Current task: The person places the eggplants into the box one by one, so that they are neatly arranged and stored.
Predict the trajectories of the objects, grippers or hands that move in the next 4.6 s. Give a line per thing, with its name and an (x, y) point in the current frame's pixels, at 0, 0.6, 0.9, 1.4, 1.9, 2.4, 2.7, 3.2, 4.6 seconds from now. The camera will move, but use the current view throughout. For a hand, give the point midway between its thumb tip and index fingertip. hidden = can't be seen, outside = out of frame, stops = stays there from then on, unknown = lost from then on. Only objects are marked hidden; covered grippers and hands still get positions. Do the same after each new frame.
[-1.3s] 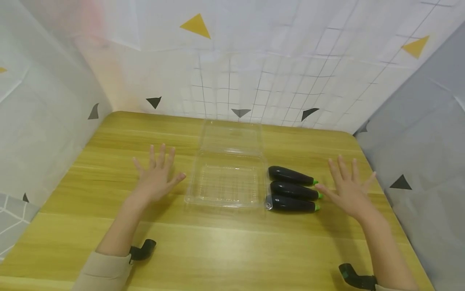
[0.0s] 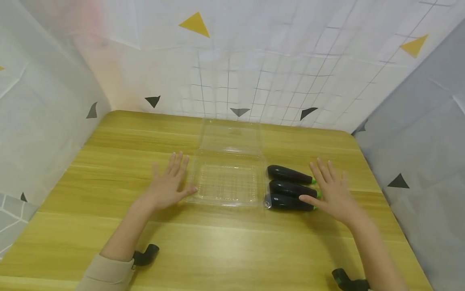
left hand: (196, 173) (200, 178) (202, 181) stops
right hand: (311, 180) (306, 183) (304, 184) (304, 185) (305, 186) (304, 188) (302, 193) (302, 196) (296, 206)

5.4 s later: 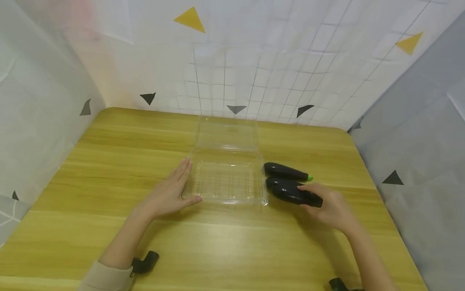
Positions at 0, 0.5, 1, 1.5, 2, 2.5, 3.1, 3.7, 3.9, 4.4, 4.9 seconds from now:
dark purple eggplant: (297, 194) (295, 180) (285, 172) (274, 167) (267, 164) (259, 160) (244, 158) (235, 159) (231, 159) (224, 162) (225, 164)
right hand: (305, 198) (303, 184) (293, 175) (283, 170) (274, 167) (267, 163) (252, 160) (242, 161) (238, 161) (231, 162) (231, 165)

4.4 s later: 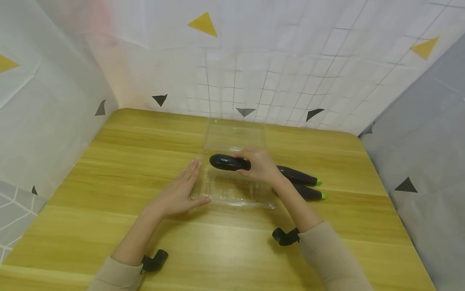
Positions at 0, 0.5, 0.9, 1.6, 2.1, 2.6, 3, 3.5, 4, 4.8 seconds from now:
right hand: (240, 164) (239, 167) (239, 168) (242, 168) (253, 170) (264, 171) (274, 172) (280, 175) (287, 174) (296, 175)

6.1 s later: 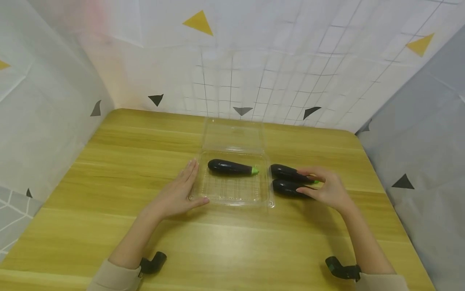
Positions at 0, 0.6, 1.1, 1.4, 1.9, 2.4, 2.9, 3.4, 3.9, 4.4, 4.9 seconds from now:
dark purple eggplant: (295, 189) (295, 189) (297, 191) (297, 191) (297, 189) (299, 180) (287, 175) (275, 173) (266, 169) (254, 169) (247, 169)
right hand: (303, 183) (303, 187) (302, 189) (299, 192) (301, 191) (304, 184) (293, 179) (280, 176) (272, 172) (260, 171) (252, 171)

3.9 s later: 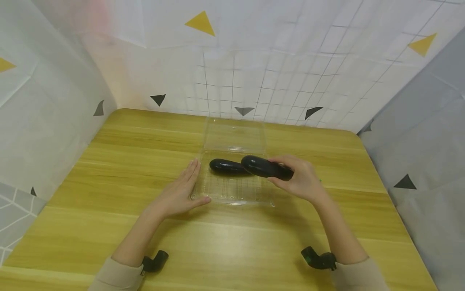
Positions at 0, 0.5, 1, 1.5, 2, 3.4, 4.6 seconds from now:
dark purple eggplant: (267, 168) (256, 167) (248, 168) (243, 167) (238, 168) (232, 181) (232, 181)
right hand: (273, 172) (261, 170) (253, 171) (248, 171) (243, 171) (234, 182) (250, 176)

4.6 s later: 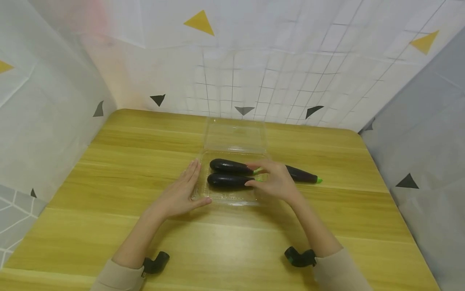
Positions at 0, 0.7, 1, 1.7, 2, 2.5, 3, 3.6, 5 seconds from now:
right hand: (251, 176) (267, 174) (272, 174) (282, 171) (285, 171) (287, 171) (289, 170) (293, 169) (298, 171)

